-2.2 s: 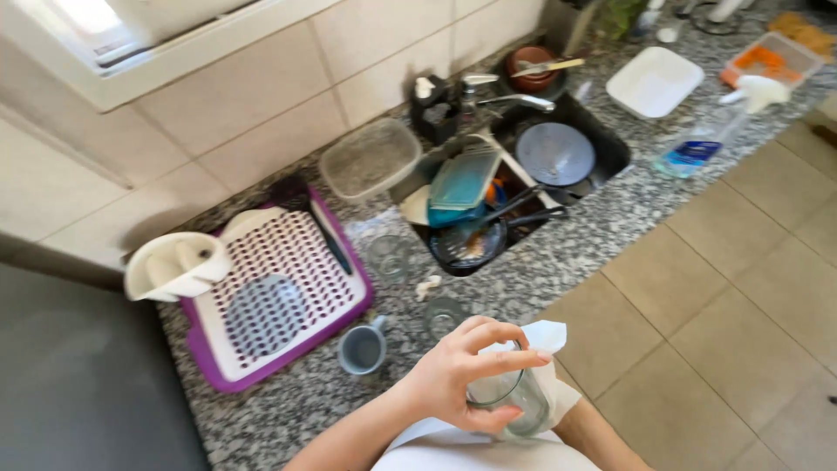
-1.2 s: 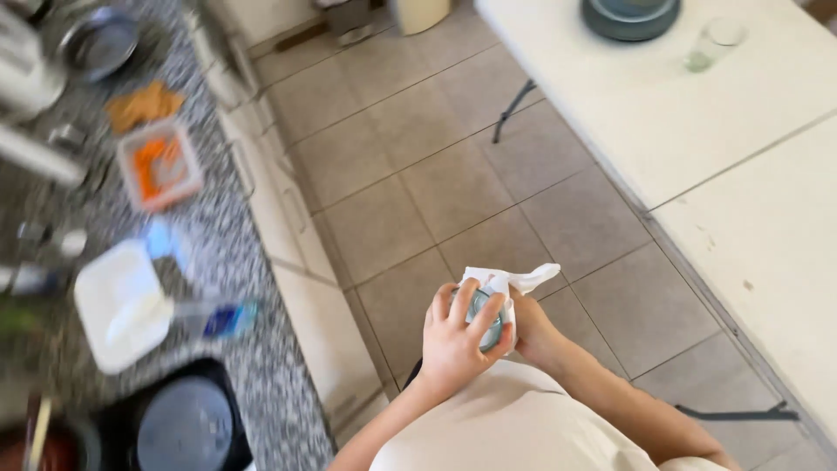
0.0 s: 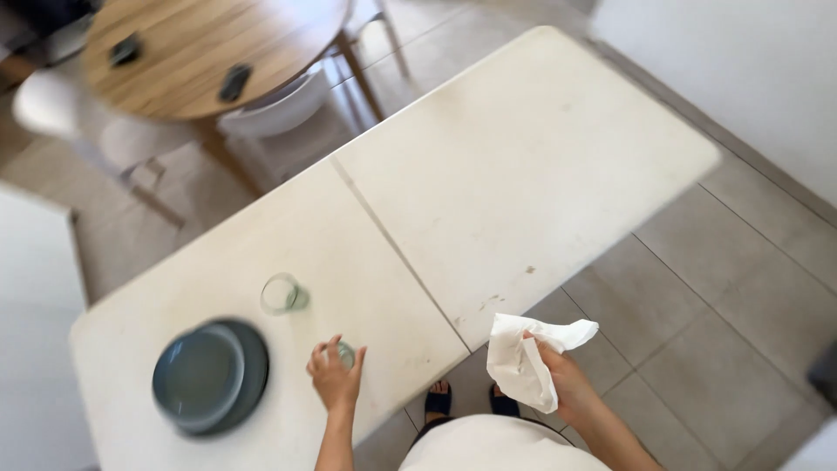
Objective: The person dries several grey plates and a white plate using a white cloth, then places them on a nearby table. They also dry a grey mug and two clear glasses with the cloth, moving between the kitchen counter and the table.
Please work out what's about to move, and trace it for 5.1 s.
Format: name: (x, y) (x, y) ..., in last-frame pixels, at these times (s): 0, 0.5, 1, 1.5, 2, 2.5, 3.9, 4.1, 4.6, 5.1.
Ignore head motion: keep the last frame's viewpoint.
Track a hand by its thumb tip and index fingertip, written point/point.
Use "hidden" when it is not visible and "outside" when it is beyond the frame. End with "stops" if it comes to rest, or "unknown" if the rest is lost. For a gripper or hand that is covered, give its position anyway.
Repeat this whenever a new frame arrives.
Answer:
white cloth: (526, 356) (635, 386) outside outside outside outside outside outside outside outside
left hand: (362, 350)/(338, 338) (484, 334)/(473, 304) outside outside outside outside unknown
right hand: (525, 335)/(512, 340) (650, 384)/(613, 380) outside outside outside outside outside outside outside outside

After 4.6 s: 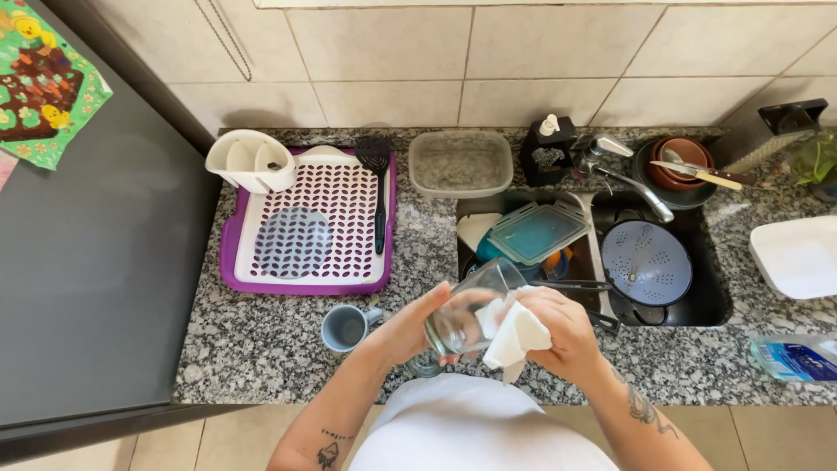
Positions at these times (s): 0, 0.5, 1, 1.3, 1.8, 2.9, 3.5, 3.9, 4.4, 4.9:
white cloth: (513, 335) (483, 345) (504, 324) (508, 333) (520, 326) (502, 334) (536, 318) (520, 323) (584, 291) (562, 281)
clear drinking glass: (473, 311) (478, 324) (487, 304) (481, 299) (496, 303) (489, 293) (504, 296) (498, 297) (525, 319) (513, 319)
left hand: (446, 280)/(493, 293) (469, 283)/(456, 300) (473, 301)/(462, 274) (443, 276)/(473, 267) (472, 322)/(469, 271) (451, 270)/(474, 276) (470, 346)/(477, 262) (465, 284)/(476, 270) (498, 377)/(496, 294) (519, 377)/(497, 260)
right hand: (509, 352)/(511, 319) (492, 335)/(455, 328) (460, 339)/(463, 321) (475, 334)/(467, 317) (489, 344)/(481, 321) (481, 323)/(469, 302) (505, 336)/(499, 304) (484, 336)/(479, 310) (560, 267)/(564, 284) (570, 253)/(542, 261)

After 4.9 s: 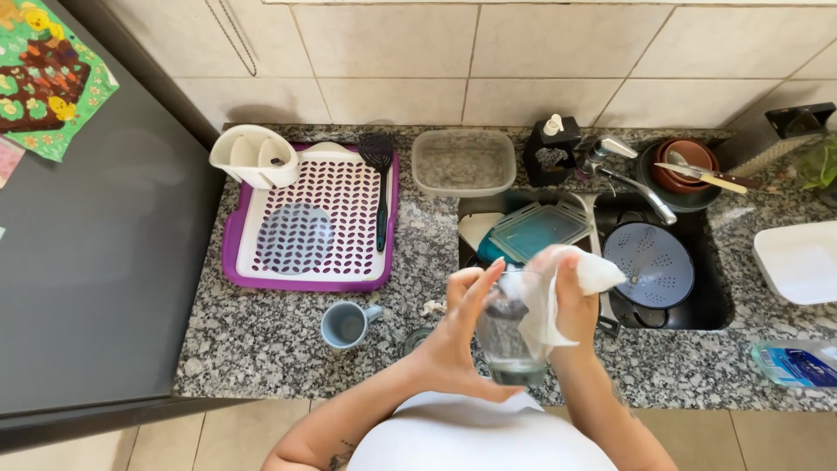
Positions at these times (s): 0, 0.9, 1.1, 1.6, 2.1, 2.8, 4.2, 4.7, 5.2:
white cloth: (562, 290) (511, 308) (528, 317) (521, 338) (525, 310) (521, 318) (541, 331) (547, 399) outside
clear drinking glass: (513, 327) (480, 282) (489, 300) (484, 307) (494, 307) (483, 305) (519, 351) (528, 405) outside
left hand: (516, 385)/(498, 268) (506, 332)/(506, 278) (492, 338)/(524, 301) (513, 349)/(501, 250) (521, 325)/(506, 286) (506, 323)/(489, 286) (544, 372)/(547, 347) (533, 444)/(549, 437) outside
right hand: (571, 263)/(543, 270) (487, 297)/(490, 253) (495, 276)/(482, 251) (521, 256)/(492, 260) (531, 278)/(503, 281) (517, 294)/(504, 303) (528, 292)/(515, 302) (549, 349)/(528, 373) outside

